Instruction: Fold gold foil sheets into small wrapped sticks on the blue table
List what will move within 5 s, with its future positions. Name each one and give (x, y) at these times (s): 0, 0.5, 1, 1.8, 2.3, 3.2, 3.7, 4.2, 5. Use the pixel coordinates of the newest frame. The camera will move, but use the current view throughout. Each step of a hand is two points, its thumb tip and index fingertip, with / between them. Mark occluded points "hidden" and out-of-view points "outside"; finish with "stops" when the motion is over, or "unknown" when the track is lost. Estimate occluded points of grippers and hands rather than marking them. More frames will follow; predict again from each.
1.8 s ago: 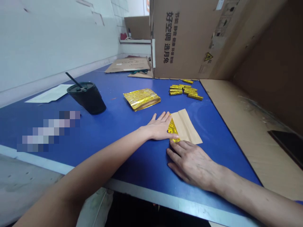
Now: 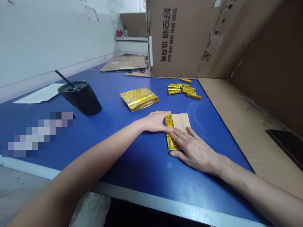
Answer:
gold foil sheet with tan paper backing: (178, 130) (179, 131) (178, 131) (178, 130) (177, 131) (188, 149) (187, 147) (172, 145) (171, 143)
left hand: (173, 130)/(172, 111) (171, 116)/(166, 117) (167, 117)/(166, 118) (168, 116)/(167, 111) (170, 132)/(172, 121) (176, 166)/(184, 131) (176, 163)/(183, 148) unknown

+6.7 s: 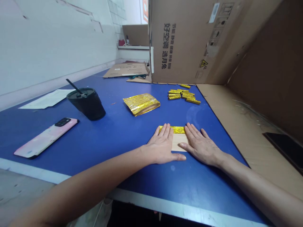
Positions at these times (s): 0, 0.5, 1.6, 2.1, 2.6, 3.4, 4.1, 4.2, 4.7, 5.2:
left hand: (187, 158)/(172, 129) (218, 149)/(201, 126) (176, 152)/(174, 129) (175, 158)/(172, 127) (176, 155)/(171, 130) (173, 135)/(169, 137) (167, 136)/(171, 134) (168, 137)/(170, 133) (168, 141)/(171, 136) (168, 141)/(172, 135)
right hand: (179, 144)/(184, 127) (181, 146)/(178, 129) (166, 146)/(169, 126) (191, 157)/(187, 131) (193, 145)/(186, 142) (191, 136)/(188, 141) (187, 135)/(190, 139) stops

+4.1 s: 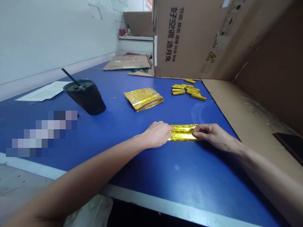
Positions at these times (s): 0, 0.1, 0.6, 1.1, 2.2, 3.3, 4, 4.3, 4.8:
gold foil sheet with tan paper backing: (179, 132) (179, 133) (179, 133) (179, 133) (178, 133) (182, 131) (180, 133) (180, 133) (182, 139)
left hand: (171, 133)/(174, 131) (171, 134)/(174, 131) (171, 139)/(174, 133) (171, 139)/(175, 132) (184, 161)/(181, 135) (193, 186)/(189, 138) (191, 179)/(186, 139) (192, 181)/(185, 141) (197, 209)/(189, 154)
right hand: (193, 133)/(195, 137) (192, 133)/(194, 137) (191, 134)/(193, 136) (192, 134)/(193, 137) (191, 137)/(180, 130) (179, 152)/(178, 129) (187, 137)/(184, 124) (189, 136)/(184, 123) (192, 137)/(183, 125)

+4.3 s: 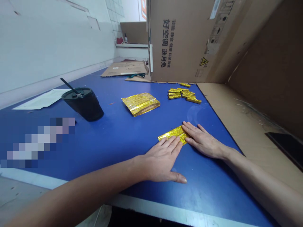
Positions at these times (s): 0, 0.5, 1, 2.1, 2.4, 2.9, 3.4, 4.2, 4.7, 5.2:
gold foil sheet with tan paper backing: (177, 136) (179, 142) hidden (179, 145) (179, 146) (182, 148) (186, 146) (184, 150) (185, 150) (186, 147)
left hand: (190, 184)/(182, 144) (194, 212)/(186, 157) unknown
right hand: (185, 139)/(181, 127) (189, 140)/(180, 128) (194, 129)/(191, 119) (180, 143)/(175, 130) (180, 143)/(175, 131) (185, 136)/(179, 126) (175, 180)/(163, 148) unknown

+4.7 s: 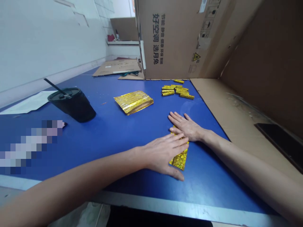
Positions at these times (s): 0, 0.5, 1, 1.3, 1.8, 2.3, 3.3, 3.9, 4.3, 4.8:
gold foil sheet with tan paper backing: (178, 146) (179, 142) (178, 139) (178, 140) (178, 141) (178, 143) (178, 142) (177, 140) (177, 143) (176, 139)
left hand: (187, 181)/(189, 143) (200, 201)/(191, 150) (205, 205)/(193, 151) (204, 208)/(194, 151) (206, 210)/(194, 153) (212, 221)/(201, 164) (189, 219)/(195, 161) (192, 226)/(194, 162) outside/(196, 167) (195, 222)/(195, 164)
right hand: (171, 130)/(168, 117) (167, 130)/(163, 116) (167, 119)/(167, 108) (158, 144)/(153, 126) (157, 124)/(156, 113) (157, 124)/(157, 113) (159, 122)/(159, 108) (156, 121)/(158, 108) (161, 119)/(161, 109) (182, 150)/(177, 153)

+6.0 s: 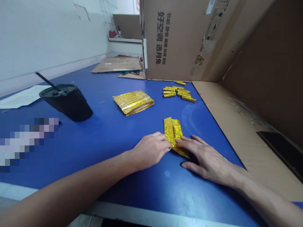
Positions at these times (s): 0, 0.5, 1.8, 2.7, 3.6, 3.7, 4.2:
gold foil sheet with tan paper backing: (175, 136) (175, 134) (178, 139) (176, 139) (179, 150) (179, 152) (180, 154)
left hand: (169, 148)/(172, 149) (168, 145)/(167, 150) (167, 143)/(170, 140) (167, 146)/(170, 144) (166, 139)/(165, 140) (167, 142)/(166, 143) (169, 154)/(166, 149)
right hand: (184, 165)/(175, 144) (183, 152)/(179, 154) (185, 149)/(182, 147) (183, 149)/(178, 146) (174, 185)/(166, 156) (174, 191)/(164, 158) (184, 164)/(173, 153)

